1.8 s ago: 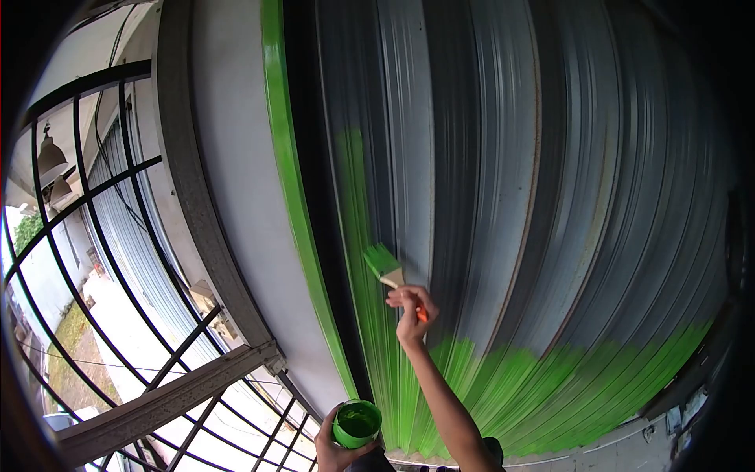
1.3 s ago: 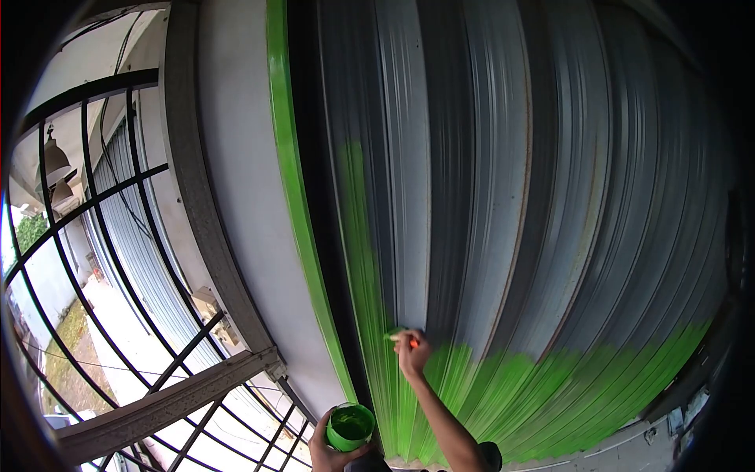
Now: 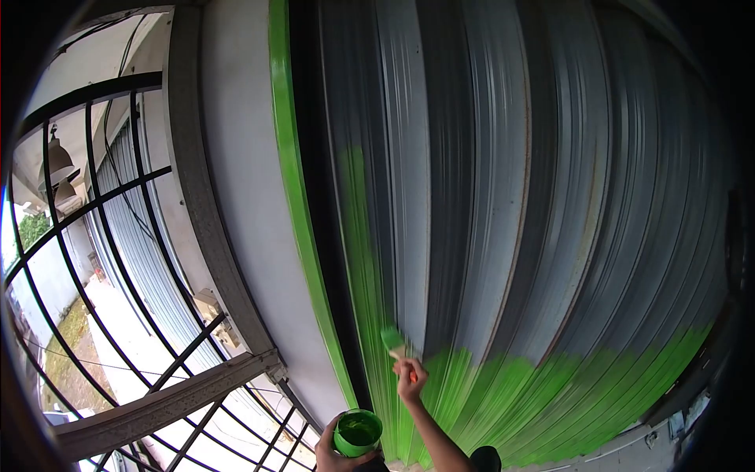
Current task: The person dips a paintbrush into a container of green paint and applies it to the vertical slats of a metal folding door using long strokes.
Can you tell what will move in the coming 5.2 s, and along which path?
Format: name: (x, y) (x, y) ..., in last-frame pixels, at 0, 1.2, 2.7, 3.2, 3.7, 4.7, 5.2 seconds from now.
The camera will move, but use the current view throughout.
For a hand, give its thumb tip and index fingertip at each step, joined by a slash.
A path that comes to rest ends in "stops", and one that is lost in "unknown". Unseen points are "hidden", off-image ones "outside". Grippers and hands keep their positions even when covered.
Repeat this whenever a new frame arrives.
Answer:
paintbrush with orange-tipped wooden handle: (400, 354) (436, 375) (422, 399) (426, 331) (402, 356) (402, 309) (402, 395)
small green paint container: (357, 433) (357, 416) (370, 414) (371, 401) (359, 417) (359, 427) (352, 430)
left hand: (378, 453)/(344, 418) (373, 435)/(341, 399) (386, 431)/(355, 396) (391, 419)/(358, 388) (380, 436)/(349, 405) (380, 446)/(351, 415) (371, 450)/(343, 419)
right hand: (406, 362)/(399, 364) (461, 365)/(450, 369) (446, 388)/(435, 395) (445, 338)/(436, 336) (407, 357)/(401, 357) (408, 310)/(402, 311) (406, 395)/(401, 397)

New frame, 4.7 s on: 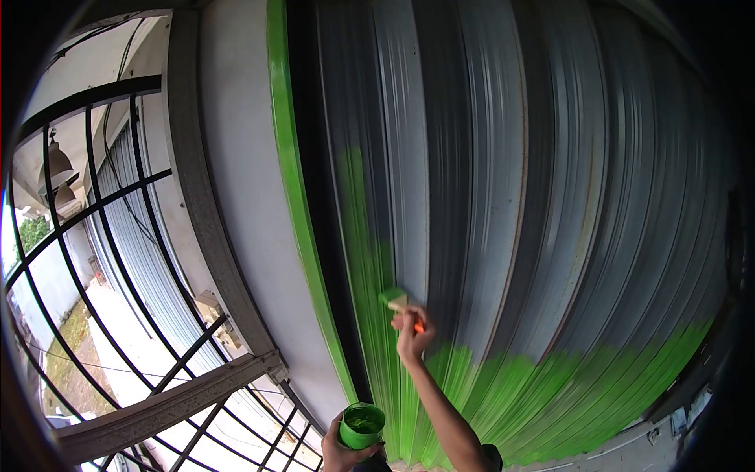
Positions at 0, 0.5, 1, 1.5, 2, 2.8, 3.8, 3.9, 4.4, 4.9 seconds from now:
paintbrush with orange-tipped wooden handle: (402, 308) (403, 394) (398, 272) (394, 359) (387, 247) (396, 276) (391, 221) (398, 178) (400, 365) (399, 277)
right hand: (408, 309)/(402, 310) (407, 394)/(403, 396) (407, 270)/(399, 271) (398, 366)/(393, 366) (393, 233)/(387, 240) (401, 265)/(395, 270) (398, 207)/(392, 213) (403, 183)/(393, 186) (404, 370)/(399, 373) (407, 280)/(399, 280)

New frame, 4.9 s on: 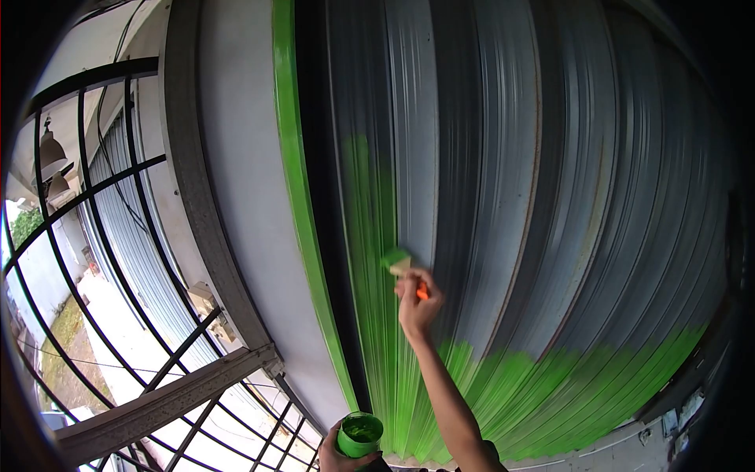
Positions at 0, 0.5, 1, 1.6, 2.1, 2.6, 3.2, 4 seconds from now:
paintbrush with orange-tipped wooden handle: (403, 270) (394, 355) (397, 281) (407, 296) (402, 81) (404, 266) (391, 161) (400, 285)
left hand: (381, 453)/(350, 423) (376, 451)/(348, 417) (375, 453)/(346, 421) (379, 453)/(352, 417) (388, 446)/(359, 409) (388, 455)/(360, 418) (386, 453)/(357, 417) (383, 457)/(355, 424)
right hand: (412, 273)/(403, 274) (401, 363)/(396, 366) (403, 276)/(397, 277) (414, 293)/(406, 295) (412, 71)/(399, 83) (412, 267)/(404, 272) (399, 156)/(387, 161) (405, 272)/(401, 276)

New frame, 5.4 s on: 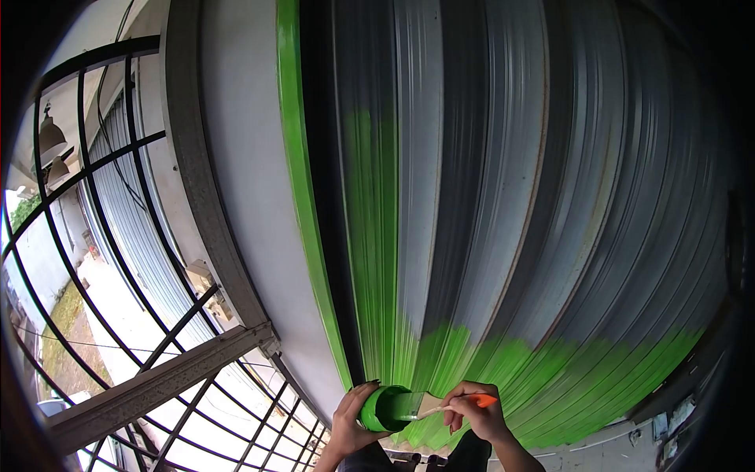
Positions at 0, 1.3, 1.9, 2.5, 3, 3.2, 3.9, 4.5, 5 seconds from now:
paintbrush with orange-tipped wooden handle: (433, 406) (424, 414) (412, 423) (417, 397) (405, 405) (408, 409) (394, 359) (385, 319) (385, 352)
small green paint container: (386, 408) (390, 415) (391, 423) (373, 404) (371, 398) (373, 400) (348, 397) (344, 406) (354, 404)
left hand: (394, 427)/(375, 386) (386, 426)/(382, 393) (395, 439)/(386, 400) (390, 426)/(360, 386) (384, 413)/(354, 380) (382, 414)/(355, 382) (370, 412)/(338, 385) (362, 420)/(332, 393) (372, 418)/(343, 389)
right hand: (453, 401)/(444, 406) (416, 414)/(425, 412) (398, 418)/(418, 418) (440, 384)/(425, 384) (418, 406)/(412, 401) (419, 408)/(412, 407) (395, 366)/(391, 366) (389, 329)/(383, 329) (385, 353)/(381, 354)

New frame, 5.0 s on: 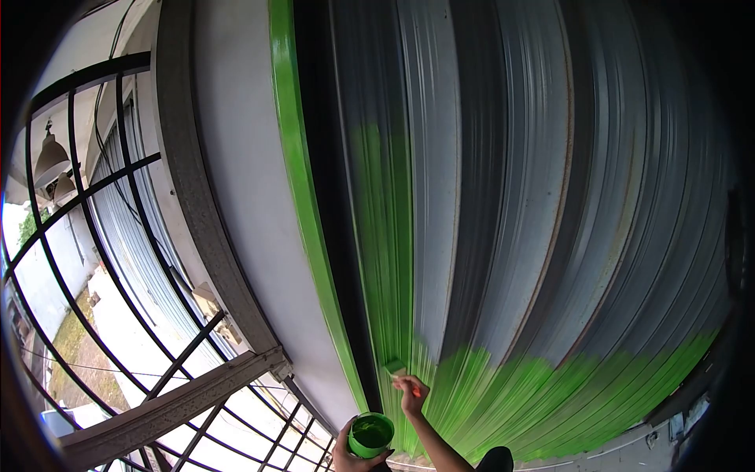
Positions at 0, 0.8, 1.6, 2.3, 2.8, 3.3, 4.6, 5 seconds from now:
paintbrush with orange-tipped wooden handle: (401, 378) (392, 390) (387, 392) (375, 352) (374, 288) (399, 371) (416, 274) (411, 365)
small green paint container: (369, 435) (359, 439) (357, 444) (362, 446) (358, 448) (365, 446) stops
left hand: (388, 450)/(357, 421) (378, 453)/(347, 425) (381, 462)/(343, 430) (377, 460)/(347, 430) (382, 467)/(344, 433) (386, 462)/(353, 432) stops
right hand: (401, 378)/(397, 379) (393, 395)/(390, 395) (384, 396)/(383, 395) (372, 366)/(370, 364) (373, 293)/(372, 292) (401, 370)/(398, 372) (419, 288)/(410, 288) (410, 362)/(405, 366)

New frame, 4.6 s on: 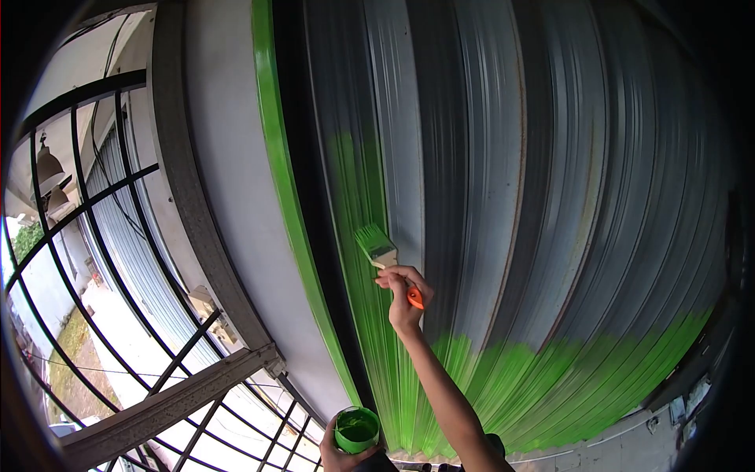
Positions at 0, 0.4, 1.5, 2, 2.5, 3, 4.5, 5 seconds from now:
paintbrush with orange-tipped wooden handle: (388, 262) (394, 352) (382, 305) (404, 327) (418, 418) (421, 429) (400, 395) (394, 255)
small green paint container: (356, 431) (356, 429) (354, 431) (348, 411) (370, 421) (377, 426) (367, 415) (350, 359)
left hand: (379, 447)/(345, 418) (378, 446)/(347, 417) (376, 448)/(343, 418) (372, 431)/(333, 393) (378, 437)/(352, 396) (377, 440)/(369, 404) (391, 437)/(352, 392) (377, 379)/(337, 345)
right hand: (391, 275)/(384, 275) (393, 349)/(389, 353) (381, 296)/(375, 304) (428, 322)/(411, 321) (431, 419)/(423, 420) (418, 425)/(428, 430) (405, 371)/(400, 391) (413, 249)/(396, 248)

